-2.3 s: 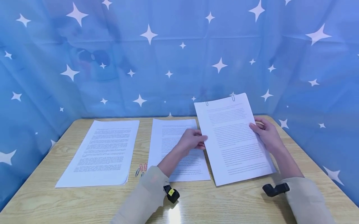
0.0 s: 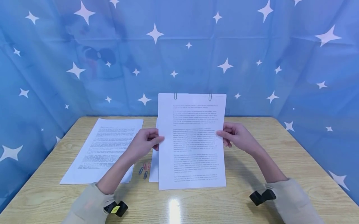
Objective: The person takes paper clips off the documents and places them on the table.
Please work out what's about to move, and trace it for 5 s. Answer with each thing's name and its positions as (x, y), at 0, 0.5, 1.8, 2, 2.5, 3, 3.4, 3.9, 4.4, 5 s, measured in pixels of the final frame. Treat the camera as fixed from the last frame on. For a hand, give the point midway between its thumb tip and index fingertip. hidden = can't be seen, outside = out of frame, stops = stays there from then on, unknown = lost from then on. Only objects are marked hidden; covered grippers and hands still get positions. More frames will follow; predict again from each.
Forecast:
stack of printed sheets: (192, 141) (192, 140) (190, 145) (189, 147) (189, 150) stops
green paper clip: (176, 96) (176, 95) (172, 99) (171, 102) (167, 108) (166, 110) (167, 108) (159, 103) (151, 107) (147, 123)
green paper clip: (210, 97) (212, 96) (208, 99) (208, 101) (204, 104) (203, 105) (205, 105) stops
left hand: (165, 140) (167, 139) (166, 117) (166, 109) (172, 105) (170, 106) (170, 104) (162, 100) (154, 105) (150, 119)

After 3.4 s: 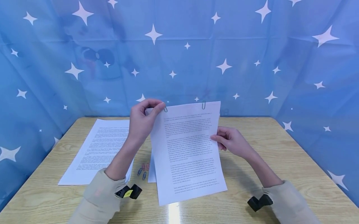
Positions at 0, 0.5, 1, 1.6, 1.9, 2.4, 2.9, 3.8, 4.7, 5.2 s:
green paper clip: (165, 109) (158, 104) (149, 108) (145, 123) (145, 132) (144, 144) (140, 155) (137, 167) stops
left hand: (169, 105) (161, 101) (152, 106) (149, 119) (150, 127) (148, 141) (145, 153) (142, 164) (144, 150) (154, 136)

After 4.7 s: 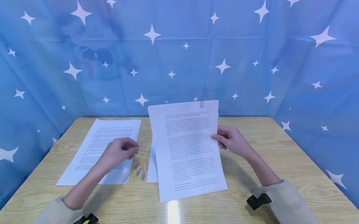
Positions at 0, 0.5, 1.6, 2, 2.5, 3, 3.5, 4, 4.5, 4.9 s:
green paper clip: (201, 104) (201, 104) (198, 107) (197, 107) (196, 111) (198, 116) (199, 117) (196, 115) (191, 118) (183, 126)
left hand: (142, 150) (153, 136) (185, 116) (194, 112) (199, 111) (201, 117) (201, 116) (199, 113) (194, 115) (187, 123)

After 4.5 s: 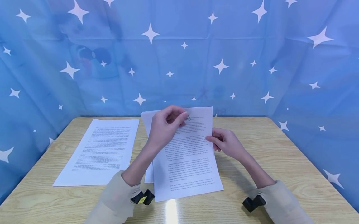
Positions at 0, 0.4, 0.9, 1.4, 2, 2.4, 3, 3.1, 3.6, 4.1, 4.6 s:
green paper clip: (188, 118) (181, 126) (168, 132) (156, 138) (144, 147) (139, 155) (136, 166) (136, 167) (132, 173) stops
left hand: (192, 115) (185, 123) (172, 130) (160, 136) (148, 144) (144, 152) (140, 164) (139, 166) (137, 171) (136, 169) (139, 156)

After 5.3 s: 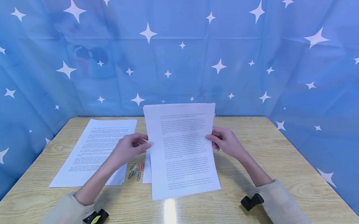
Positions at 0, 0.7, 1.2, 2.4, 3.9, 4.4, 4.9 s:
stack of printed sheets: (182, 151) (185, 144) (189, 139) (217, 131) (236, 147) (237, 148) hidden
left hand: (154, 143) (161, 142) (166, 136) (196, 134) (214, 144) (216, 147) unknown
right hand: (210, 137) (215, 134) (220, 132) (244, 124) (257, 138) (259, 140) unknown

